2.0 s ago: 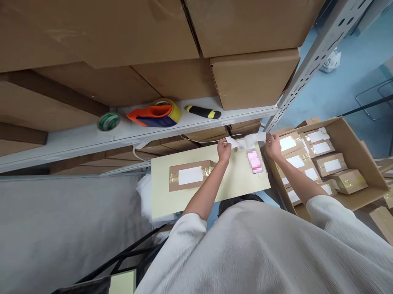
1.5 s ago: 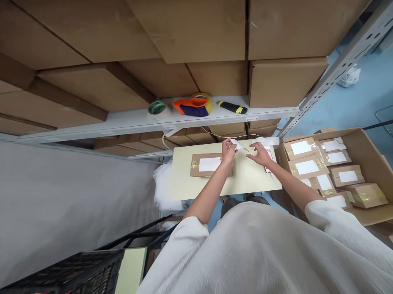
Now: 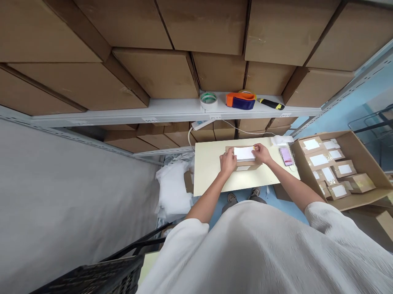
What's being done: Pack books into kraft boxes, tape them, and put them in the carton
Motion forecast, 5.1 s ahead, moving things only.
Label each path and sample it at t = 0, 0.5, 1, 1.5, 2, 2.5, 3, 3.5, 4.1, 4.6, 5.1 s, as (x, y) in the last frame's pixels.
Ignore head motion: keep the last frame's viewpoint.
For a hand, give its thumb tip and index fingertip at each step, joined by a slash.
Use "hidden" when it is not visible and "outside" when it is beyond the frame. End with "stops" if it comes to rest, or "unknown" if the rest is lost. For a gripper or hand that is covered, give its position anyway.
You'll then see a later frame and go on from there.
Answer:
white shipping label: (244, 153) (243, 155) (244, 155) (244, 156) (243, 156) (242, 156) (244, 157) (251, 158) (305, 169) (342, 184) (351, 185)
small taped kraft box: (244, 157) (244, 157) (244, 157) (244, 157) (244, 157) (244, 157) (243, 158) (250, 158) (303, 169) (340, 184) (349, 185)
left hand: (235, 157)/(236, 151) (236, 158)/(236, 152) (238, 158)/(237, 154) (237, 160)/(238, 155) (239, 162)/(242, 154) (238, 169)/(237, 153) (236, 168)/(229, 154) (243, 167)/(238, 154) (292, 177)/(290, 162) (325, 186)/(326, 172) (332, 172)/(340, 169)
right hand: (253, 151)/(254, 148) (252, 153)/(252, 148) (253, 154)/(252, 149) (252, 155)/(251, 149) (246, 159)/(245, 153) (243, 164)/(247, 152) (254, 164)/(259, 154) (262, 167)/(265, 157) (315, 181)/(319, 172) (349, 197)/(355, 188) (353, 199)/(360, 199)

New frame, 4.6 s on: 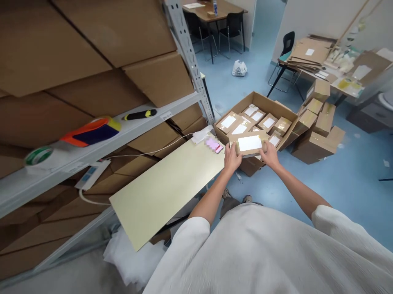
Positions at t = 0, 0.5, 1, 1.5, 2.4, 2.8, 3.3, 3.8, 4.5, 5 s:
white shipping label: (250, 143) (263, 137) (254, 147) (254, 146) (254, 146) (254, 146) (254, 146) (254, 146) hidden hidden
small taped kraft box: (249, 145) (262, 138) (255, 147) (254, 147) (254, 147) (254, 147) (254, 147) (254, 147) hidden hidden
left hand: (240, 154)/(235, 142) (246, 137)/(251, 130) (243, 145)/(247, 139) (242, 148)/(247, 143) (242, 146)/(245, 142) (237, 147)/(238, 142) (223, 166)/(220, 160) (183, 216)/(178, 206) outside outside
right hand: (261, 149)/(263, 139) (269, 147)/(276, 143) (261, 157)/(266, 153) (259, 159)/(262, 157) (257, 151)/(256, 151) (254, 146)/(251, 145) (237, 155)/(232, 154) (200, 188)/(194, 185) outside outside

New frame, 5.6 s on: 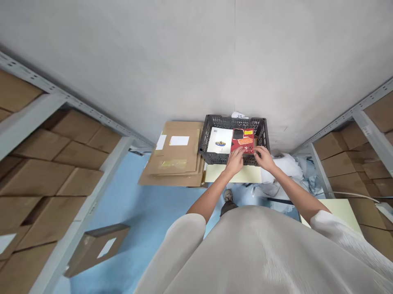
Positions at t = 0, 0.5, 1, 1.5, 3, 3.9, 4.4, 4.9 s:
red book: (243, 140) (242, 142) (243, 143) (243, 144) (321, 219) (326, 226) (329, 229) (325, 229)
left hand: (240, 157)/(246, 150) (235, 149)/(237, 148) (234, 152)/(237, 151) (233, 152)/(236, 152) (310, 217)/(315, 213) (312, 224)/(316, 223) (322, 216)/(326, 219) (316, 216)/(322, 214)
right hand: (255, 154)/(251, 150) (246, 148)/(246, 147) (248, 147)/(251, 144) (248, 147)/(251, 145) (343, 239)/(338, 234) (346, 244)/(345, 242) (334, 249)/(333, 246) (326, 241)/(327, 243)

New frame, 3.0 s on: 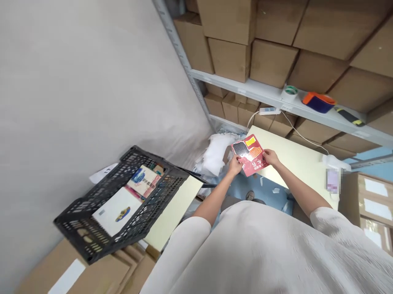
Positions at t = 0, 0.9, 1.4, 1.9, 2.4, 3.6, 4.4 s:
red book: (250, 155) (260, 151) (262, 151) (262, 152) (260, 149) (263, 153) (263, 154)
left hand: (242, 164)/(242, 159) (254, 161)/(255, 158) (252, 150)/(255, 149) (251, 154)/(253, 148) (252, 155)/(254, 152) (253, 157)/(257, 155) (252, 162)/(256, 157)
right hand: (262, 153)/(260, 153) (271, 150)/(270, 148) (271, 159)/(270, 158) (266, 160)/(269, 159) (268, 156)/(270, 152) (266, 157)/(271, 155) (268, 154)/(268, 157)

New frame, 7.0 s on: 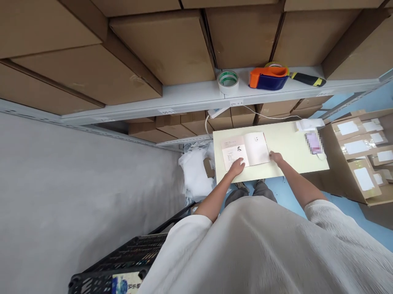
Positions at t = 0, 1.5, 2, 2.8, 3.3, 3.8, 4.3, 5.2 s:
red book: (246, 151) (235, 153) (242, 148) (236, 149) (236, 148) (226, 144) stops
left hand: (244, 163)/(244, 159) (230, 167)/(231, 159) (236, 161)/(239, 156) (228, 158)/(230, 153) (234, 175)/(236, 162) (225, 170)/(226, 157) (225, 168)/(226, 157) (257, 157)/(254, 146)
right hand: (269, 152)/(269, 156) (244, 157)/(246, 157) unknown

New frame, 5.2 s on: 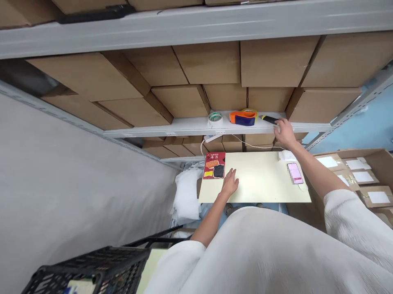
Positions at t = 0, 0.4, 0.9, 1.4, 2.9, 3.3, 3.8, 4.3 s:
black and yellow utility knife: (270, 120) (268, 119) (283, 158) (286, 180) (287, 184) stops
orange and blue tape dispenser: (243, 118) (243, 118) (243, 118) (243, 118) (241, 119) (247, 125) (270, 170) (273, 172)
left hand: (236, 180)/(236, 170) (243, 180)/(241, 170) (252, 181)/(251, 172) (252, 186)/(251, 178) (231, 175)/(231, 171) (234, 177)/(235, 173) (245, 181)/(247, 178) (243, 185)/(246, 182)
right hand: (274, 129)/(273, 122) (270, 122)/(271, 120) (283, 164)/(284, 162) (285, 183)/(286, 181) (246, 124)/(246, 116) (251, 138)/(250, 129) (270, 177)/(271, 175) (271, 179)/(273, 177)

